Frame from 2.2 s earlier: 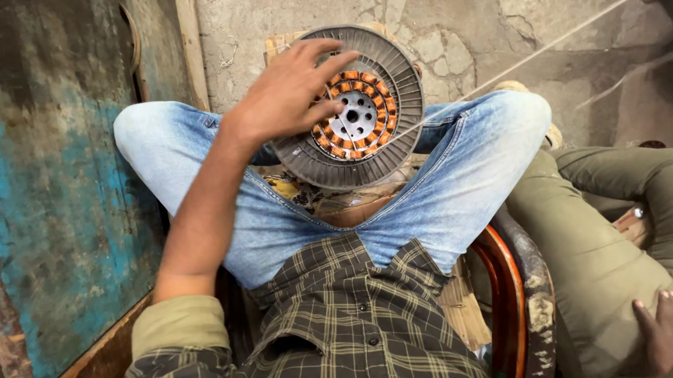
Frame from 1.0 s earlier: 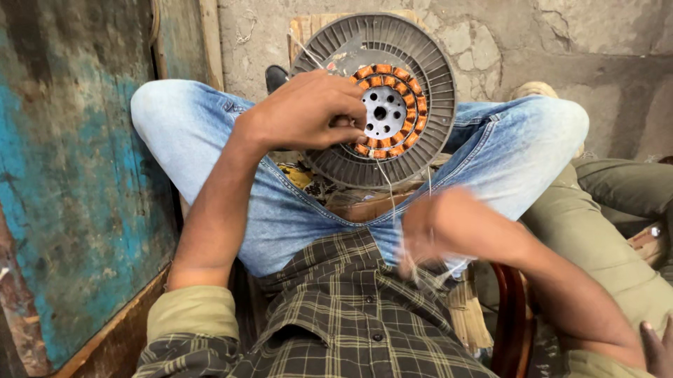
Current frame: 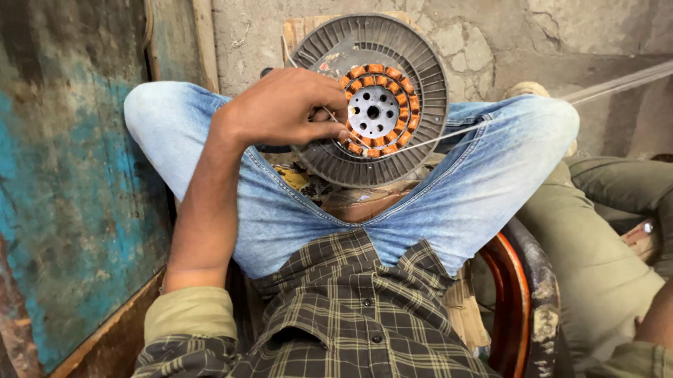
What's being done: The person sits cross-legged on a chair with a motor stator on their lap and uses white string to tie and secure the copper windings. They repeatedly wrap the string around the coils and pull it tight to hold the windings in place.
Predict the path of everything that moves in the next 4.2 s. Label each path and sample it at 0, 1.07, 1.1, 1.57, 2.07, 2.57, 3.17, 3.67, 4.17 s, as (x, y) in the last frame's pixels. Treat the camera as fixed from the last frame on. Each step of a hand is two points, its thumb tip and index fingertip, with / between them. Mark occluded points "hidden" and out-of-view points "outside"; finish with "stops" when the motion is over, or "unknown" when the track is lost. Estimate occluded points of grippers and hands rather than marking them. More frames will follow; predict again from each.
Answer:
white string: (442, 138) (454, 138) (454, 140) (404, 161) (447, 141) (424, 160) (452, 140) (413, 156) (429, 153)
left hand: (344, 136)/(337, 125) (348, 132)/(342, 121) (348, 133)/(343, 121) (348, 137)/(341, 120) (348, 133)/(342, 117) (345, 130)/(336, 115) (350, 126)/(340, 111) stops
right hand: (583, 90)/(606, 80) (604, 88)/(628, 87) (600, 89)/(626, 86) (402, 174)/(414, 167) (557, 87)/(584, 81) (441, 167)/(457, 159) (531, 113)/(566, 88) (433, 154)/(454, 158) (435, 157)/(456, 133)

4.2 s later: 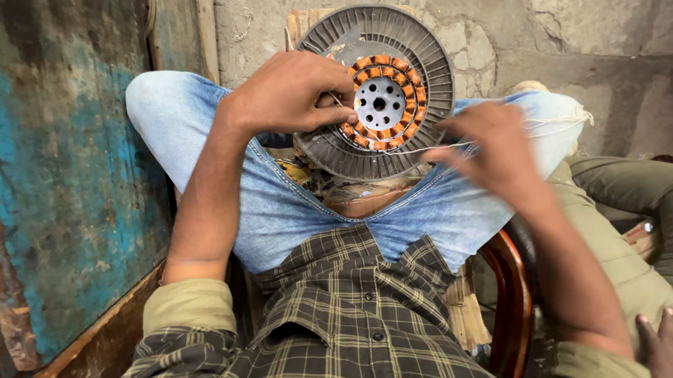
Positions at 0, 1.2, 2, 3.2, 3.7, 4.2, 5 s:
white string: (431, 149) (435, 127) (400, 158) (449, 135) (416, 149) (436, 137) (454, 123)
left hand: (352, 121)/(340, 104) (343, 116)/(331, 97) (343, 118)/(330, 102) (336, 105)/(318, 88) (339, 109)/(320, 90) (339, 114)/(326, 95) (368, 163)/(378, 160)
right hand: (437, 154)/(459, 130) (475, 113)/(496, 121) (407, 160)/(420, 157) (583, 81)/(611, 74) (434, 151)/(454, 149) (452, 134)/(473, 116) (494, 108)/(498, 104)

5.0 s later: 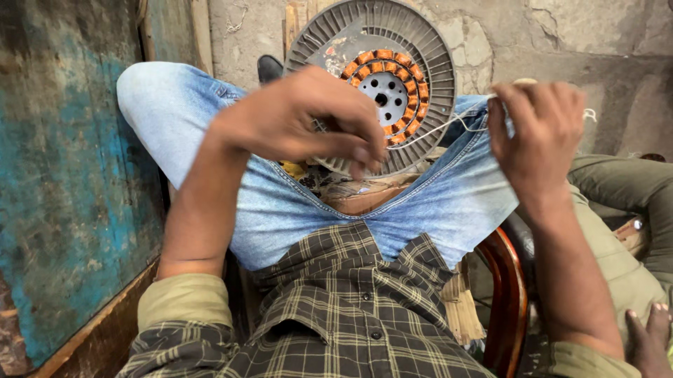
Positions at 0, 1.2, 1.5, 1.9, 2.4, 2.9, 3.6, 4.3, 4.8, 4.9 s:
white string: (452, 121) (416, 131) (416, 133) (410, 131) (403, 110) (393, 94) (421, 114) (437, 162) (382, 173) (383, 173)
left hand: (368, 161)/(378, 158) (369, 153)/(370, 144) (367, 151)/(366, 143) (366, 151)/(367, 135) (376, 152)/(373, 138) (376, 150)/(372, 135) (374, 150)/(371, 138) (376, 149)/(372, 135) (369, 143)/(377, 140) (366, 143)/(374, 142)
right hand: (492, 106)/(496, 102) (382, 169)/(386, 160) (382, 171)/(382, 163) (381, 167)/(381, 160) (383, 133)/(389, 129) (379, 118)/(385, 113) (400, 167)/(412, 160) (375, 194)/(375, 184) (387, 216)/(390, 205) (389, 215)/(398, 204)

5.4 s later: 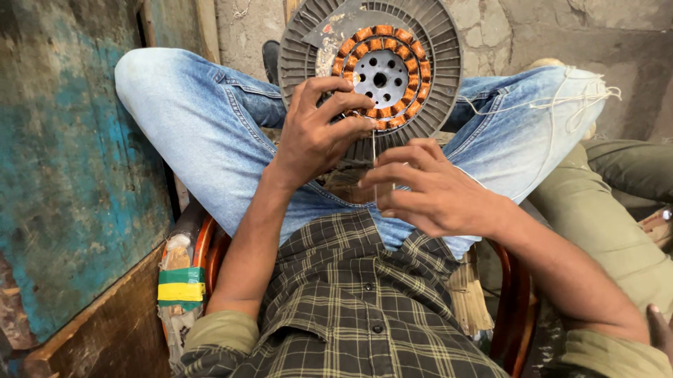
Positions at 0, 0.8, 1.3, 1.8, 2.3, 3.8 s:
white string: (375, 173) (409, 167) (408, 166) (407, 163) (440, 189) outside
left hand: (370, 134)/(368, 125) (366, 133)/(362, 126) (372, 129)/(365, 124) (370, 130)/(368, 124) (392, 212)/(396, 203) outside
right hand: (385, 218)/(387, 207) (368, 231)/(374, 226) (369, 228)/(370, 221) (373, 238)/(377, 223) (498, 191)/(491, 195) unknown

